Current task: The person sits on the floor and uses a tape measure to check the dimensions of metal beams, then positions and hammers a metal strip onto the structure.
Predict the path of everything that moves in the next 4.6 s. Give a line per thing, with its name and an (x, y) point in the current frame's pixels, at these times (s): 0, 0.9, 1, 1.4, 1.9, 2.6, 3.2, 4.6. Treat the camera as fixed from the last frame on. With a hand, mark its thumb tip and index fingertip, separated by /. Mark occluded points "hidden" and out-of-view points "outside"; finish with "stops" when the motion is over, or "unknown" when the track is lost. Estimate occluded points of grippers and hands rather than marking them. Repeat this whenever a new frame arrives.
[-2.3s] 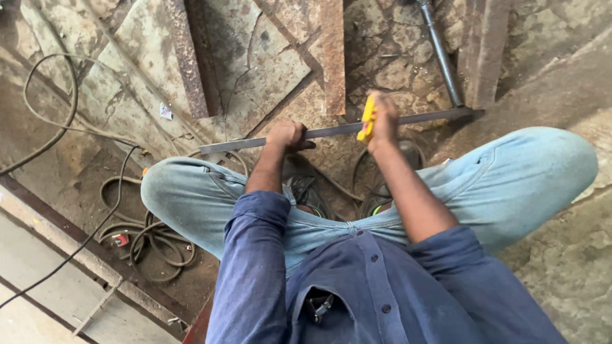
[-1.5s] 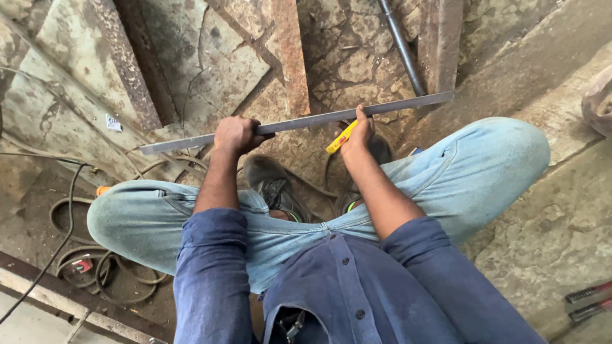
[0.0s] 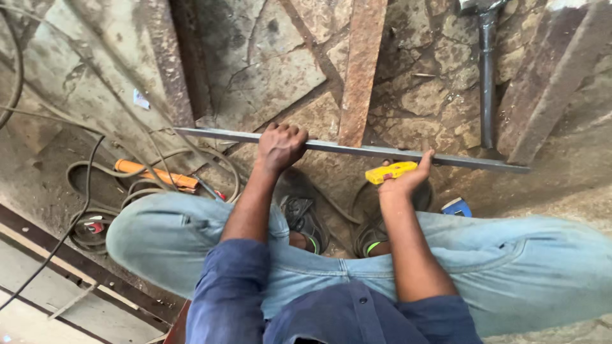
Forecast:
long grey metal angle strip: (352, 150) (352, 158) (354, 157) (353, 164) (344, 163) (355, 151) (362, 152) (352, 134)
small yellow spirit level: (390, 172) (391, 188) (390, 187) (375, 190) (383, 183) (394, 175) (397, 174) (336, 180)
left hand: (310, 139)/(298, 139) (336, 155)/(326, 140) (342, 159)/(329, 146) (371, 149)/(364, 141) (482, 171)/(474, 174) (235, 103)/(243, 97) (257, 118)/(256, 103) (340, 139)/(329, 133)
right hand: (436, 152)/(424, 139) (443, 168)/(418, 163) (442, 165)/(417, 161) (426, 169)/(397, 162) (404, 170)/(378, 162) (440, 154)/(419, 152) (446, 152)/(421, 152) (393, 71)/(413, 47)

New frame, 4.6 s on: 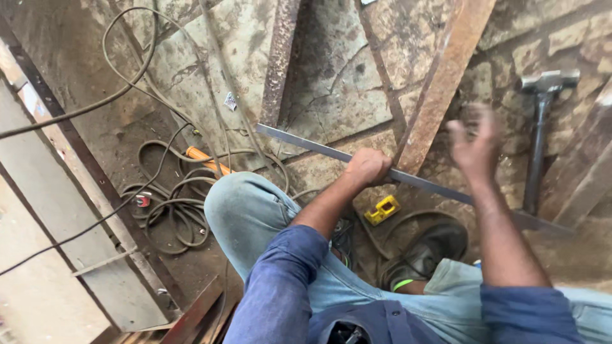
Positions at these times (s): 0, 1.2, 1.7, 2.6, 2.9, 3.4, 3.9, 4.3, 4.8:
long grey metal angle strip: (402, 177) (398, 170) (390, 165) (382, 177) (388, 181) stops
steel-handled hammer: (538, 139) (540, 125) (541, 117) (571, 251) outside (610, 324) (594, 328) (596, 316) (599, 324)
left hand: (389, 178)/(379, 171) (397, 176)/(385, 165) (395, 178)/(381, 164) (384, 184)/(370, 174) stops
right hand: (456, 128)/(478, 113) (521, 120)/(543, 113) (522, 118)/(540, 106) (549, 252)/(539, 236) outside (563, 311)/(574, 303) (552, 316)/(562, 310) (557, 304)/(566, 299) (559, 314)/(567, 307)

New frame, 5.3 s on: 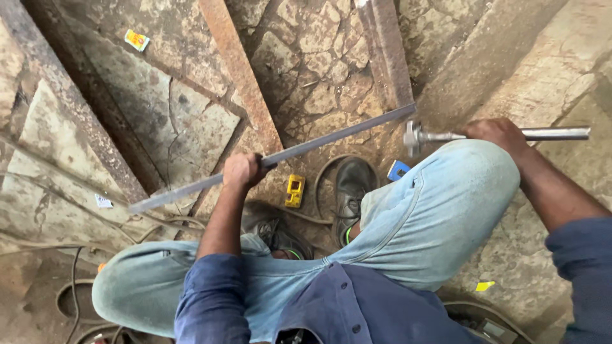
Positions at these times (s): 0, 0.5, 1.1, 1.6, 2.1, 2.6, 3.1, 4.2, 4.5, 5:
long grey metal angle strip: (277, 158) (251, 181) stops
steel-handled hammer: (488, 136) (504, 120) (498, 123) (491, 123) (487, 113) (455, 22) (366, 164) (343, 164) (339, 148) (468, 116)
left hand: (275, 167)/(262, 166) (257, 188)/(243, 184) (250, 193)/(238, 184) (244, 197)/(236, 190) (237, 183)/(236, 183) (219, 143)/(217, 142) (190, 127)/(173, 127) (188, 122)/(169, 121) (192, 123)/(175, 124) (186, 128)/(171, 128)
right hand: (461, 145)/(456, 132) (471, 136)/(473, 128) (462, 147)/(459, 144) (457, 152)/(454, 147) (456, 131)/(463, 133) (455, 71)/(451, 48) (351, 178)/(348, 173) (340, 176)/(341, 171) (336, 164)/(331, 155) (453, 132)/(451, 129)

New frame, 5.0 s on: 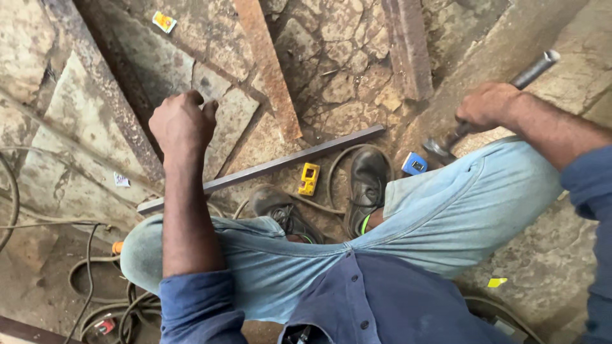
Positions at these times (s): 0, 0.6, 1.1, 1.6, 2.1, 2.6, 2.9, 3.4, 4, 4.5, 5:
steel-handled hammer: (488, 107) (497, 104) (501, 106) (374, 168) (356, 150) (461, 114) (486, 114) (501, 101) (480, 112) stops
left hand: (214, 105)/(199, 105) (217, 104)/(204, 106) (217, 103)/(203, 107) (212, 98)/(198, 103) (207, 98)/(196, 103) (208, 103)/(195, 108) (210, 103)/(197, 106) (212, 104)/(199, 108) (219, 115)/(206, 115) (205, 101)/(217, 112) (232, 154)/(224, 191)
right hand: (471, 123)/(469, 120) (481, 115)/(477, 108) (482, 117)/(485, 106) (371, 167)/(358, 167) (358, 164)/(348, 156) (446, 132)/(451, 122) (475, 133)/(464, 128) (480, 118)/(475, 109) (546, 77)/(550, 65) (575, 31)/(576, 4) (314, 178)/(316, 159)

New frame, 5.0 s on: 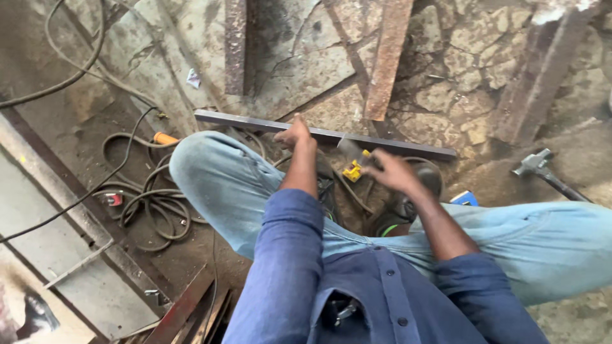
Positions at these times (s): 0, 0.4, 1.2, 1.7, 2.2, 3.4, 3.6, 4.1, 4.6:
long grey metal angle strip: (323, 135) (325, 134) (361, 131) (374, 123) (369, 126) (371, 128) stops
dark metal try square: (354, 153) (347, 177) (352, 184) stops
left hand: (299, 110)/(273, 139) (288, 118)/(277, 135) (289, 112)/(307, 113) (323, 97)/(330, 100) (317, 100)/(323, 103) (317, 101)/(325, 100) (316, 96)/(324, 96) (320, 99)/(324, 99) (316, 103)/(323, 106)
right hand: (363, 169)/(372, 153) (365, 160)/(368, 159) (467, 142)/(451, 124) (482, 134)/(463, 124) (473, 128)/(459, 128) (473, 135)/(462, 135) (473, 131)/(462, 129) (477, 133)/(465, 131) (473, 135)/(460, 133)

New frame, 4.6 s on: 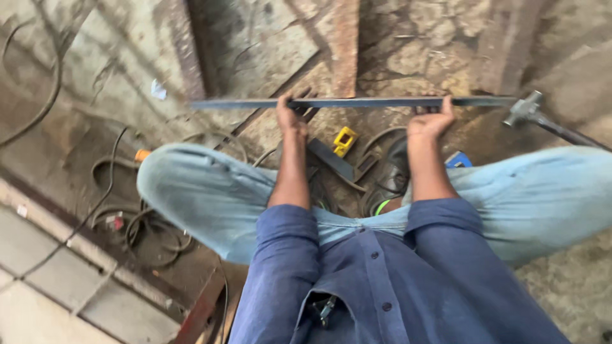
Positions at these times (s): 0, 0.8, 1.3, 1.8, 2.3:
long grey metal angle strip: (352, 102) (327, 109) (342, 108) stops
steel-handled hammer: (559, 131) (559, 131) outside (402, 160) (402, 138)
left hand: (286, 88)/(294, 89) (278, 92)/(286, 92) (299, 96)/(296, 106) (343, 61)/(337, 65) (342, 61)/(334, 65)

